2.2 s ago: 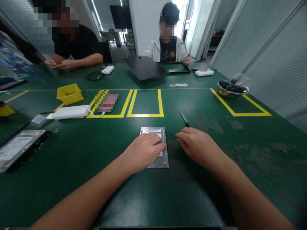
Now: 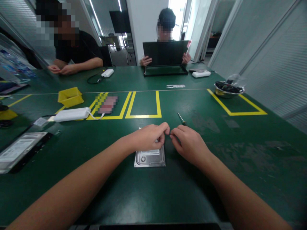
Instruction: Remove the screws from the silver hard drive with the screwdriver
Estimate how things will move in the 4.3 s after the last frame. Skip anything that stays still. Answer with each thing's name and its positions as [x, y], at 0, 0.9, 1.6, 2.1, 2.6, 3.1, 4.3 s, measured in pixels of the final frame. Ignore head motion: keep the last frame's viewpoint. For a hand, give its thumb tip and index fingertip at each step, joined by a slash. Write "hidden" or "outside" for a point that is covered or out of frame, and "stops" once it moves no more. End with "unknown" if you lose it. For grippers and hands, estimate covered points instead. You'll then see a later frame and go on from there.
black and yellow screwdriver: [184, 123] [184, 123] [184, 123] [184, 123] [184, 125] [191, 116] [172, 128]
left hand: [160, 143]/[168, 137] [163, 142]/[169, 138] [163, 143]/[169, 138] [160, 142]/[160, 142] [158, 148]/[160, 148] [156, 148]/[159, 147] [156, 151]/[161, 147]
right hand: [172, 136]/[173, 138] [173, 136]/[173, 137] [174, 136]/[173, 137] [177, 133]/[178, 133] [187, 131]/[188, 127] [193, 111]/[199, 106] [185, 122]/[183, 114]

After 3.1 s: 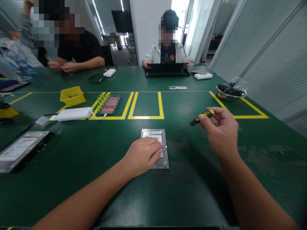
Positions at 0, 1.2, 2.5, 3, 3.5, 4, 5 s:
black and yellow screwdriver: [198, 119] [182, 132] [164, 136] [165, 132] [168, 128] [165, 128] [167, 129]
right hand: [200, 115]/[205, 109] [193, 126]/[191, 118] [165, 134]/[163, 131] [171, 127]/[164, 129] [171, 120]/[165, 120] [160, 119]/[159, 114] [167, 122]/[165, 120]

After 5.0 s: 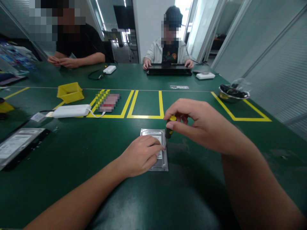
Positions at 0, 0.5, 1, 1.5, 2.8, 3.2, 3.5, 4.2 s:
right hand: [168, 124]/[166, 122] [179, 129]/[167, 127] [176, 128]/[167, 124] [167, 129]/[173, 123] [168, 125]/[169, 124] [181, 125]/[168, 126] [184, 124]/[165, 123] [173, 129]/[172, 125]

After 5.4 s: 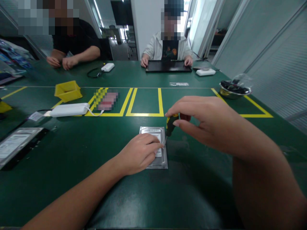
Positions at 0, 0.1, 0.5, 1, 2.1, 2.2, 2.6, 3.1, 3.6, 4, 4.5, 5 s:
right hand: [177, 122]/[168, 120] [176, 122]/[169, 120] [174, 122]/[166, 123] [173, 123]/[164, 119] [181, 122]/[166, 120] [179, 123]/[166, 121] [172, 122]/[169, 118] [172, 122]/[169, 114] [171, 123]/[172, 121] [177, 121]/[165, 118] [171, 121]/[169, 118] [171, 119]/[166, 116]

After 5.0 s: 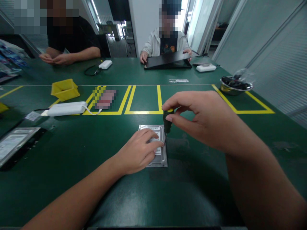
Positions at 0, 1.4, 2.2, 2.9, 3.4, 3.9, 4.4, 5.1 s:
right hand: [170, 116]/[164, 112] [173, 117]/[163, 113] [175, 121]/[171, 120] [166, 119]/[174, 113] [171, 118]/[170, 115] [180, 116]/[164, 116] [172, 119]/[167, 117] [170, 121]/[168, 119]

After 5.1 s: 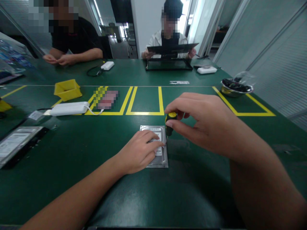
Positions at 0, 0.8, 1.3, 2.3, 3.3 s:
black and yellow screwdriver: [169, 130] [169, 129] [187, 108] [180, 123] [184, 124]
right hand: [172, 122]/[170, 120] [174, 124]/[171, 115] [188, 110]/[192, 104] [185, 127]/[186, 122] [194, 127]/[195, 123]

